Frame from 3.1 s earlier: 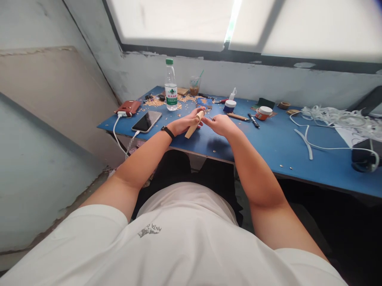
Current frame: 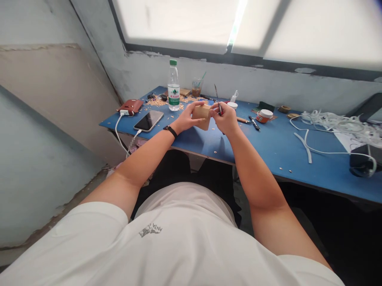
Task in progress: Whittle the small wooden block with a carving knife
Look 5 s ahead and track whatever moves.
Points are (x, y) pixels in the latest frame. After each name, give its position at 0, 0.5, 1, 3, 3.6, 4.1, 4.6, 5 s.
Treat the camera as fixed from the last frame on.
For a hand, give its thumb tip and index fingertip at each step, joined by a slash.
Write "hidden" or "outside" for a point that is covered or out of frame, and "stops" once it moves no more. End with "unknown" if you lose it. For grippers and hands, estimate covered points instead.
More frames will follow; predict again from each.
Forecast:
carving knife: (218, 104) (213, 111) (205, 111) (200, 120) (210, 113) (214, 120) (207, 125) (213, 112)
left hand: (206, 120)/(204, 104) (200, 116)/(195, 110) (202, 115)/(198, 120) (200, 126)/(204, 113) (202, 123)/(205, 113) (201, 124)/(207, 114) (203, 129)/(210, 109) (208, 128)/(214, 111)
right hand: (205, 110)/(207, 111) (206, 113)/(211, 116) (196, 113)/(204, 120) (200, 123)/(201, 123) (207, 116)/(208, 122) (211, 121)/(213, 124) (207, 123)/(209, 128) (209, 114)/(211, 119)

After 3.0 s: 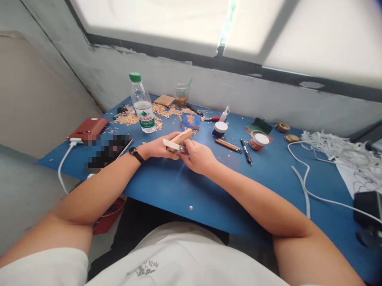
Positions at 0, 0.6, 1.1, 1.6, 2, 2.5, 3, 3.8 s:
small wooden block: (181, 140) (179, 141) (184, 144) (186, 146) (188, 145) (189, 156) (192, 163) (193, 163)
carving knife: (180, 149) (192, 142) (196, 152) (188, 154) (196, 138) (201, 151) (202, 158) (202, 160)
left hand: (179, 158)/(187, 137) (181, 158)/(188, 136) (181, 154)/(189, 139) (183, 160)/(192, 134) (189, 162)/(198, 138) (195, 152)/(207, 136) (201, 156)/(206, 152) (204, 160)/(207, 152)
right hand: (180, 153)/(182, 151) (188, 147)/(190, 152) (193, 153)/(195, 157) (188, 154)/(191, 158) (191, 142)/(195, 144) (196, 154)/(202, 159) (196, 166)/(203, 163) (197, 166)/(204, 165)

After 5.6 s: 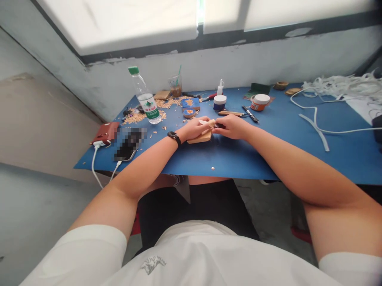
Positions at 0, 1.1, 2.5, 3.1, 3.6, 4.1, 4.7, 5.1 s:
carving knife: (216, 125) (210, 126) (205, 127) (207, 125) (208, 125) (207, 125) (211, 125) (208, 128)
left hand: (216, 122)/(209, 128) (205, 116)/(204, 113) (200, 120)/(207, 113) (200, 120)/(208, 115) (200, 118)/(203, 118) (201, 119)/(201, 122) (203, 116)/(200, 124) (203, 123)/(203, 126)
right hand: (209, 131)/(219, 131) (204, 133)/(214, 133) (200, 132)/(209, 136) (199, 133)/(211, 137) (200, 131)/(210, 136) (199, 132)/(212, 135) (201, 133)/(213, 135) (204, 133)/(210, 137)

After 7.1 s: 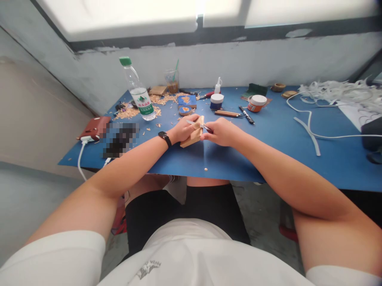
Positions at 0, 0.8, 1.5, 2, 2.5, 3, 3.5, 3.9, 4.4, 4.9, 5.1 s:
left hand: (202, 122)/(197, 126) (203, 122)/(200, 126) (202, 120)/(197, 126) (200, 111)/(196, 125) (204, 121)/(198, 129) (202, 122)/(198, 129) (205, 118)/(198, 128) (205, 115)/(198, 126) (203, 124)/(193, 129) stops

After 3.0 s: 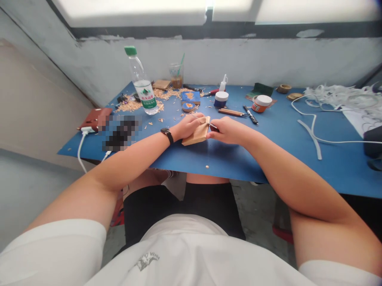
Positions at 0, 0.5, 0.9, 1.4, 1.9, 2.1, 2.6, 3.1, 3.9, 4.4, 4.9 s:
left hand: (205, 119)/(201, 126) (209, 115)/(201, 125) (209, 112)/(201, 123) (206, 121)/(196, 126) (206, 119)/(198, 126) (206, 118)/(197, 125) (203, 108)/(196, 122) (205, 118)/(198, 125) (201, 105)/(198, 121) (205, 116)/(201, 124) (202, 106)/(199, 122)
right hand: (202, 135)/(211, 135) (200, 132)/(212, 134) (202, 129)/(212, 130) (202, 133)/(212, 138) (196, 132)/(204, 136) (198, 130)/(205, 135) (195, 127)/(209, 132) (196, 132)/(207, 136) (195, 128)/(212, 132) (198, 131)/(211, 135) (198, 128)/(213, 131)

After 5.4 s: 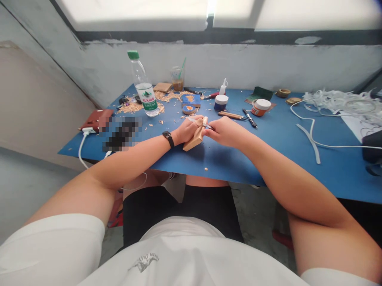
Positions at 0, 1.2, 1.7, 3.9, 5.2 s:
right hand: (198, 131)/(213, 139) (200, 129)/(204, 136) (199, 130)/(204, 136) (198, 131)/(205, 136) (201, 127)/(214, 134)

